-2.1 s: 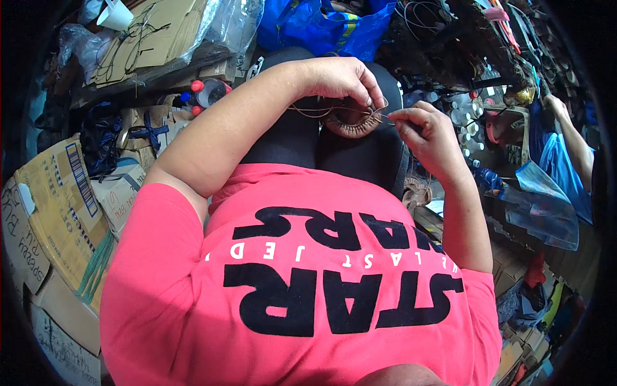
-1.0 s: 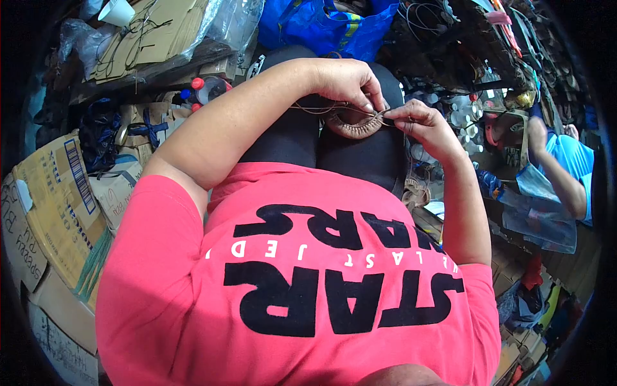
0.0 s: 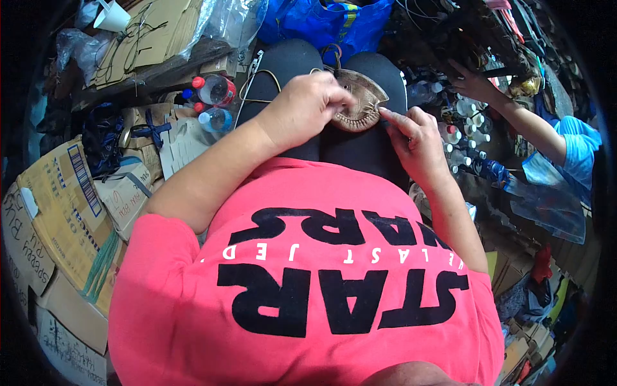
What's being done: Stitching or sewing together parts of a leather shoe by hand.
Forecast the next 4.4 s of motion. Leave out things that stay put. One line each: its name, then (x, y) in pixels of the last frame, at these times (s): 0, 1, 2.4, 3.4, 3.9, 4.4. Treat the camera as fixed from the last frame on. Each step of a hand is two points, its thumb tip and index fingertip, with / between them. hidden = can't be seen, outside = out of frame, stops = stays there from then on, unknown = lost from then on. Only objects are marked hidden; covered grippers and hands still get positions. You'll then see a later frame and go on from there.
tan stitching cord: (366, 111) (371, 110) (384, 116) (346, 104) stops
blue-handled scissors: hidden hidden (478, 76) outside (179, 23) (143, 12)
left hand: (335, 105)/(351, 101) (338, 101)/(355, 100) (341, 102)/(350, 95) (246, 4)/outside (197, 50)/(193, 4) (155, 22)/outside
right hand: (396, 128)/(384, 113) (407, 105)/(399, 96) (501, 84)/(497, 83) (406, 57)/(407, 53) (436, 55)/(446, 47) (444, 61)/(450, 56)

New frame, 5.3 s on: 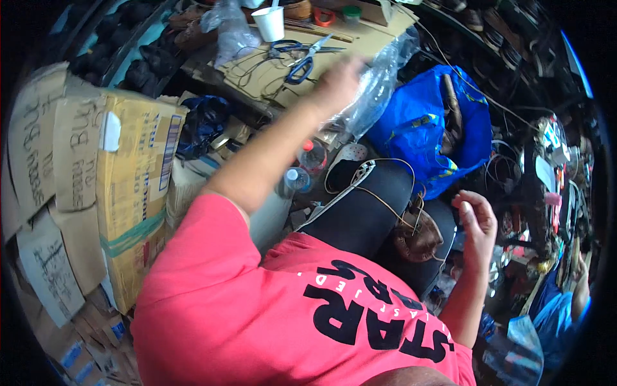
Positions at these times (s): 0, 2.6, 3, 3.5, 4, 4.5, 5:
tan stitching cord: (400, 218) (420, 246) (424, 245) (413, 237) (418, 237) (425, 246) (428, 247)
left hand: (366, 79)/(371, 60) (392, 79)/(430, 74) (434, 240)/(436, 234) (431, 236)/(436, 236) (403, 231)/(411, 229) (413, 235)/(421, 237) (416, 237)/(424, 239)
right hand: (463, 205)/(462, 194) (434, 261)/(433, 250) (434, 265)/(433, 252) (434, 264)/(433, 253) (436, 263)/(434, 252) stops

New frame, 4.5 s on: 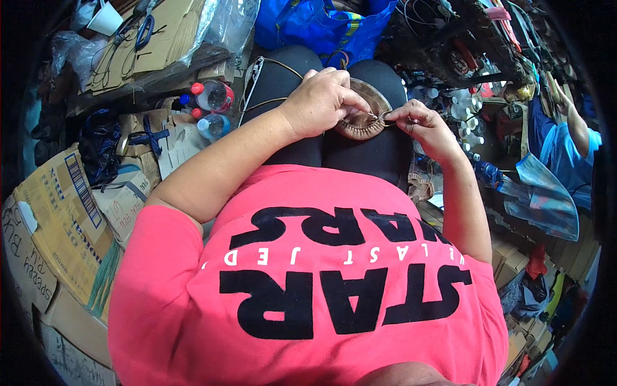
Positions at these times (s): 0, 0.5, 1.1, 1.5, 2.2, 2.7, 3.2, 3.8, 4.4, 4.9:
brown leather shoe: (364, 112) (364, 117) (369, 119) (368, 114) (371, 117) (378, 120) (363, 115) stops
tan stitching cord: (375, 117) (379, 117) (379, 119) (380, 114) (385, 117) (393, 119) (363, 117) (353, 112) (350, 101) (375, 110)
left hand: (352, 111)/(364, 109) (359, 111)/(369, 110) (359, 117)/(366, 114) (359, 113)/(365, 106) (364, 109)/(364, 105) (370, 114)/(366, 112) (325, 113)/(332, 112) (362, 153)/(357, 157) (189, 62)/(189, 42) (344, 106)/(342, 101)
right hand: (399, 125)/(388, 119) (397, 127)/(386, 117) (394, 130)/(385, 117) (390, 123)/(384, 109) (396, 127)/(401, 124) (419, 105)/(423, 100) (401, 129)/(399, 126) (405, 116)/(393, 121) (449, 164)/(450, 149) (409, 123)/(409, 129)

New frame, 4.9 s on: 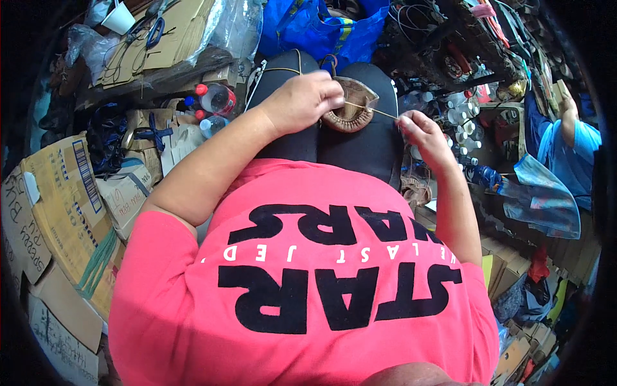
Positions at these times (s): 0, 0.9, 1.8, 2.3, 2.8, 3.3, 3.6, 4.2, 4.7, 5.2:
brown leather shoe: (351, 106) (346, 114) (345, 120) (346, 119) (345, 106) (345, 106) (345, 106) (345, 106) (349, 117) (347, 111)
tan stitching cord: (366, 108) (371, 112) (362, 119) (362, 114) (361, 99) (353, 95) (360, 102) (373, 113) (376, 114) (378, 114)
left hand: (337, 104)/(335, 99) (368, 108)/(369, 107) (350, 113)/(365, 111) (359, 110)/(359, 100) (335, 45)/(353, 67) (279, 49)/(289, 44) (325, 124)/(331, 106) (340, 105)/(341, 96) (376, 111)/(369, 107) (368, 105)/(373, 105)
right hand: (401, 121)/(401, 127) (381, 120)/(381, 115) (381, 124)/(373, 119) (374, 118)/(375, 118) (429, 87)/(413, 87) (431, 121)/(428, 115) (385, 93)/(384, 87) (440, 133)/(439, 124) (382, 125)/(390, 130) (397, 126)/(389, 113)

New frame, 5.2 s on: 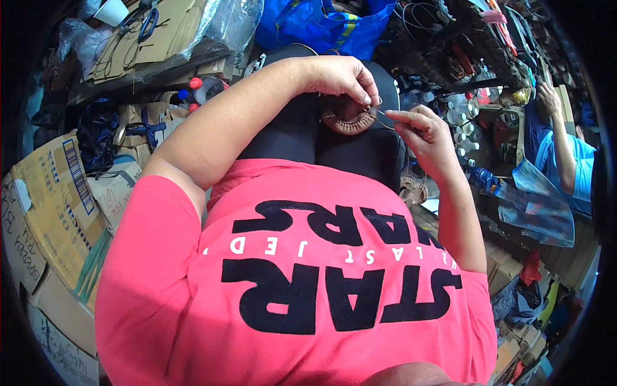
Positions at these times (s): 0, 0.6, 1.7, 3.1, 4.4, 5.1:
tan stitching cord: (380, 116) (376, 116) (374, 114) (365, 113) stops
left hand: (370, 106)/(375, 106) (361, 105)/(372, 108) (364, 109)/(372, 104) (341, 104)/(350, 102) (346, 109)/(358, 104) (351, 108)/(352, 104)
right hand: (398, 129)/(391, 115) (396, 124)/(388, 115) (391, 118)/(380, 110) (398, 127)/(378, 114) (384, 125)/(377, 110) (380, 115)/(384, 114)

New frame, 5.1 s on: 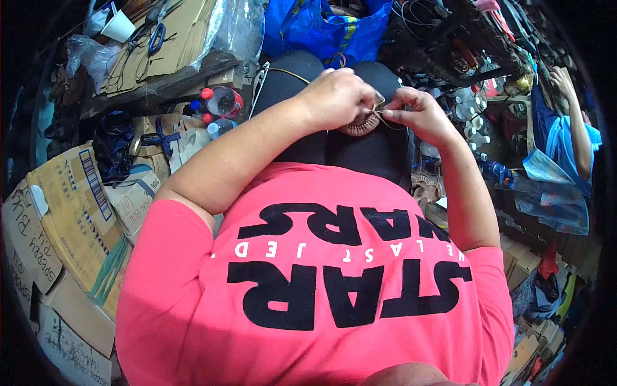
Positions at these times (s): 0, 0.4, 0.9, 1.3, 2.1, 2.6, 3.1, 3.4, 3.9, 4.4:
brown leather shoe: (361, 118) (366, 116) (362, 117) (355, 105) (355, 105) (355, 110) (355, 115) (355, 118) (352, 119) (350, 103)
tan stitching cord: (377, 113) (389, 115) (386, 111) (353, 108) (354, 96) (383, 106) (375, 106) (368, 110) (362, 114) (345, 101)
left hand: (360, 108)/(360, 104) (364, 109)/(365, 106) (366, 110)/(367, 105) (288, 103)/(293, 100) (84, 69)/(82, 64) (361, 96)/(372, 85) (374, 102)/(377, 104) (367, 108)/(379, 109) (361, 110)/(378, 105) (306, 95)/(309, 83)
right hand: (388, 114)/(392, 113) (407, 128)/(412, 127) (405, 107)/(404, 105) (430, 126)/(426, 122) (474, 177)/(474, 167) (415, 115)/(408, 102) (392, 112)/(389, 107) (394, 122)/(388, 114) (389, 119)/(380, 115) (389, 123)/(394, 113)

